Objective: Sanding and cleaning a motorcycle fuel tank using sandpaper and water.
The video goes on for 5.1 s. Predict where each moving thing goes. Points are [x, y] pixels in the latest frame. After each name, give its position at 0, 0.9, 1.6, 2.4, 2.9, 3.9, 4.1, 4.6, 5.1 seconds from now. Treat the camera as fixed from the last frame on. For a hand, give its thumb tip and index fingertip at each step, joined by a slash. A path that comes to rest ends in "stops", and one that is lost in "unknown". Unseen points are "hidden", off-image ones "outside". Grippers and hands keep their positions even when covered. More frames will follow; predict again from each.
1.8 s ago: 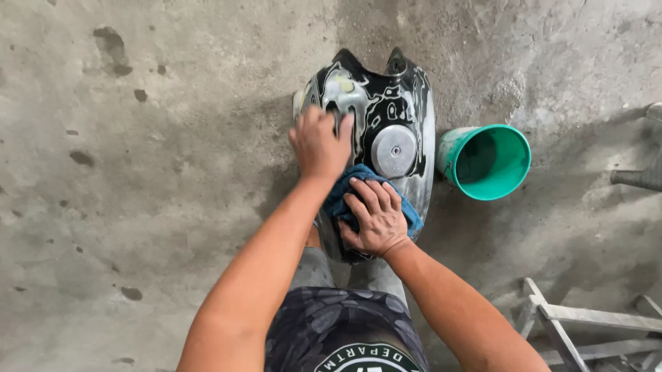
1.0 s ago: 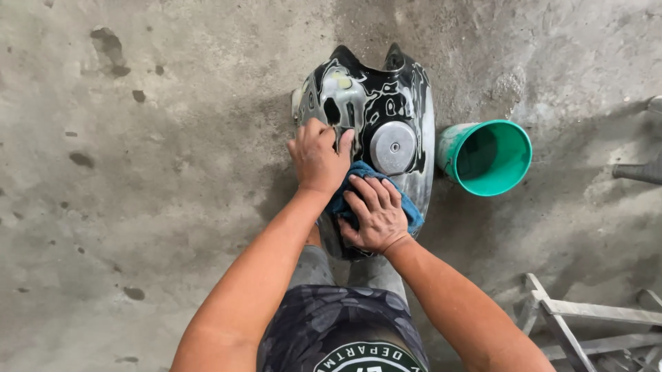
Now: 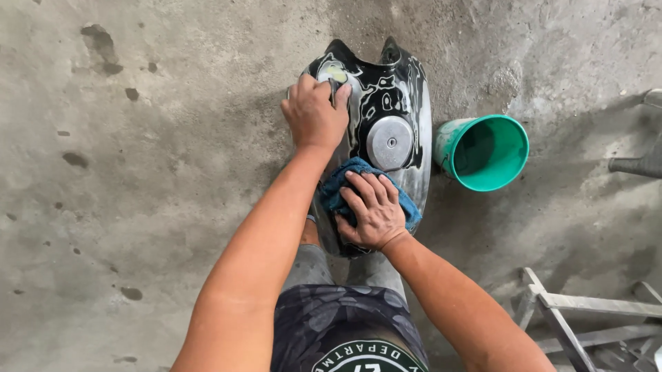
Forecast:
black and gray motorcycle fuel tank: [368, 146] [369, 144] [367, 145] [369, 144] [367, 144] [362, 167] [359, 176] [356, 171] [364, 154]
blue cloth: [368, 193] [369, 194] [368, 196] [371, 196] [369, 196] [334, 134] [339, 209] [407, 209] [411, 182]
gray sandpaper piece: hidden hidden hidden hidden hidden [269, 200] [271, 196] [308, 226] hidden
left hand: [348, 93]/[333, 97] [344, 101]/[327, 106] [353, 106]/[335, 110] [353, 133]/[335, 136] [351, 104]/[332, 110] [277, 195]/[274, 202] [281, 190]/[275, 198] [317, 219]/[311, 216] [351, 162]/[334, 169]
right hand: [340, 217]/[343, 189] [339, 217]/[342, 189] [340, 217]/[342, 191] [342, 218]/[344, 193] [340, 219]/[342, 193] [301, 159]/[316, 106] [314, 234]/[322, 191] [385, 221]/[418, 198] [384, 186]/[423, 170]

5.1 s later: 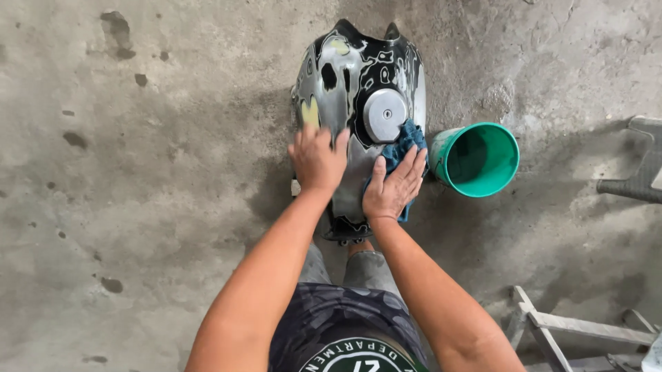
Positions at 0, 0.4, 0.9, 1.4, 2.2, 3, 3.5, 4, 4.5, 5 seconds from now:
left hand: [347, 133]/[331, 141] [346, 134]/[329, 143] [348, 153]/[332, 158] [348, 124]/[331, 127] [347, 137]/[331, 143] [354, 131]/[337, 137] [357, 100]/[340, 107] [359, 92]/[341, 99] [355, 123]/[336, 130] [350, 150]/[335, 153]

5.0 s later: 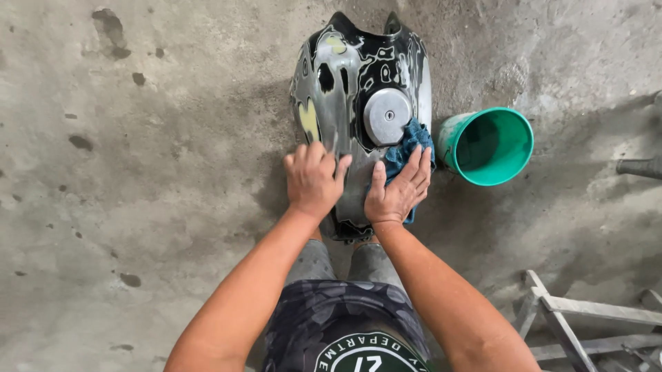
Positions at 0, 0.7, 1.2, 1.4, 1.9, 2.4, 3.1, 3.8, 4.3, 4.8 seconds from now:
black and gray motorcycle fuel tank: [361, 126] [361, 125] [362, 133] [362, 126] [362, 127] [361, 141] [359, 161] [363, 163] [349, 161] [341, 166]
blue cloth: [409, 157] [408, 158] [409, 163] [409, 158] [408, 160] [364, 215] [348, 223] [379, 209] [375, 215] [342, 218]
gray sandpaper piece: hidden hidden hidden hidden hidden [290, 188] [277, 219] [281, 221] [285, 227] [285, 225]
left hand: [350, 160]/[334, 163] [351, 107]/[333, 116] [352, 146]/[334, 152] [354, 124]/[336, 131] [356, 107]/[338, 115] [299, 184]/[292, 187] [285, 215]/[277, 222] [284, 221]/[281, 220] stops
right hand: [377, 165]/[419, 149] [378, 165]/[420, 150] [381, 163]/[424, 149] [379, 165]/[421, 149] [379, 167]/[421, 151] [339, 239]/[357, 208] [327, 252]/[328, 219] [352, 221]/[375, 193] [373, 230]/[395, 203] [332, 236]/[321, 210]

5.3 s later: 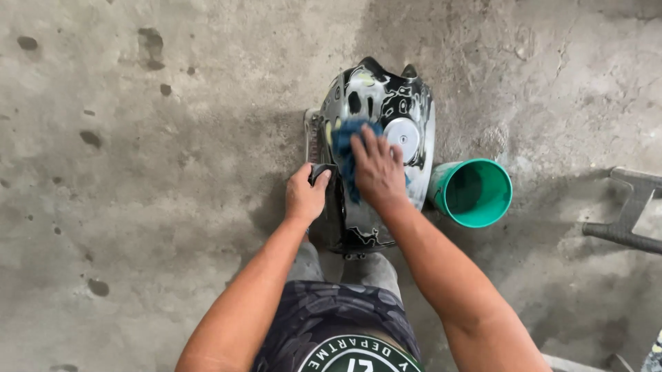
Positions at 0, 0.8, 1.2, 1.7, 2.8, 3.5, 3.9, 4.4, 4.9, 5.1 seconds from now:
black and gray motorcycle fuel tank: [374, 157] [380, 154] [382, 148] stops
blue cloth: [362, 155] [373, 189] stops
gray sandpaper piece: [322, 174] [349, 141] [347, 127] [349, 127] [349, 132] hidden hidden [354, 128] stops
left hand: [327, 172]/[316, 173] [359, 139]/[343, 140] [358, 117]/[342, 125] [361, 121]/[347, 126] [366, 125]/[350, 132] [366, 113]/[350, 121] [369, 117]/[353, 126] [368, 124]/[352, 131] [373, 112]/[356, 120] [372, 108]/[355, 118]
right hand: [364, 162]/[356, 138] [347, 204]/[349, 177] [354, 198]/[351, 175] stops

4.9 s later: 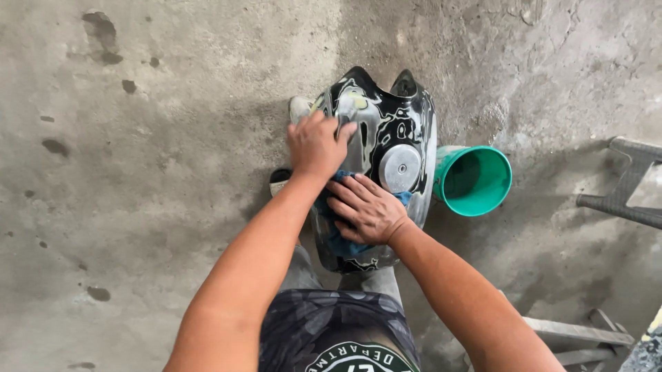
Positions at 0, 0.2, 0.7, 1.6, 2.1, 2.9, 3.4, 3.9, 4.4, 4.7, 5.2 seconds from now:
left hand: [356, 128]/[338, 135] [355, 123]/[336, 133] [350, 145]/[333, 153] [347, 143]/[330, 150] [349, 130]/[330, 138] [348, 144]/[331, 151] [350, 127]/[333, 134] [347, 116]/[333, 127] [349, 108]/[333, 121] [342, 140]/[325, 149] [344, 128]/[327, 138]

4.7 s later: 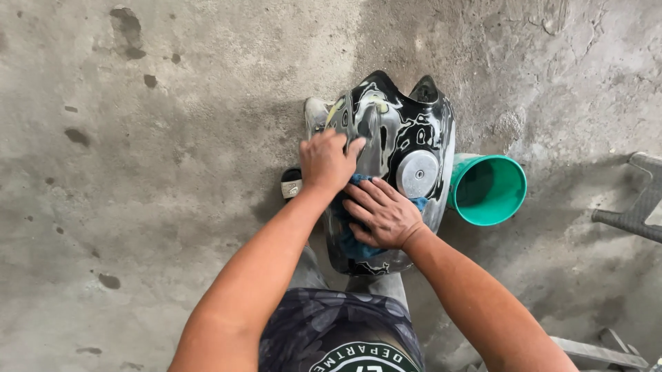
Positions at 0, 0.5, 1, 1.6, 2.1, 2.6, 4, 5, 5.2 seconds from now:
left hand: [362, 138]/[344, 146] [364, 126]/[346, 136] [360, 104]/[343, 117] [359, 131]/[342, 142] [361, 145]/[344, 156] [363, 143]/[344, 152] [371, 113]/[353, 122] [368, 113]/[351, 123] [359, 140]/[339, 149]

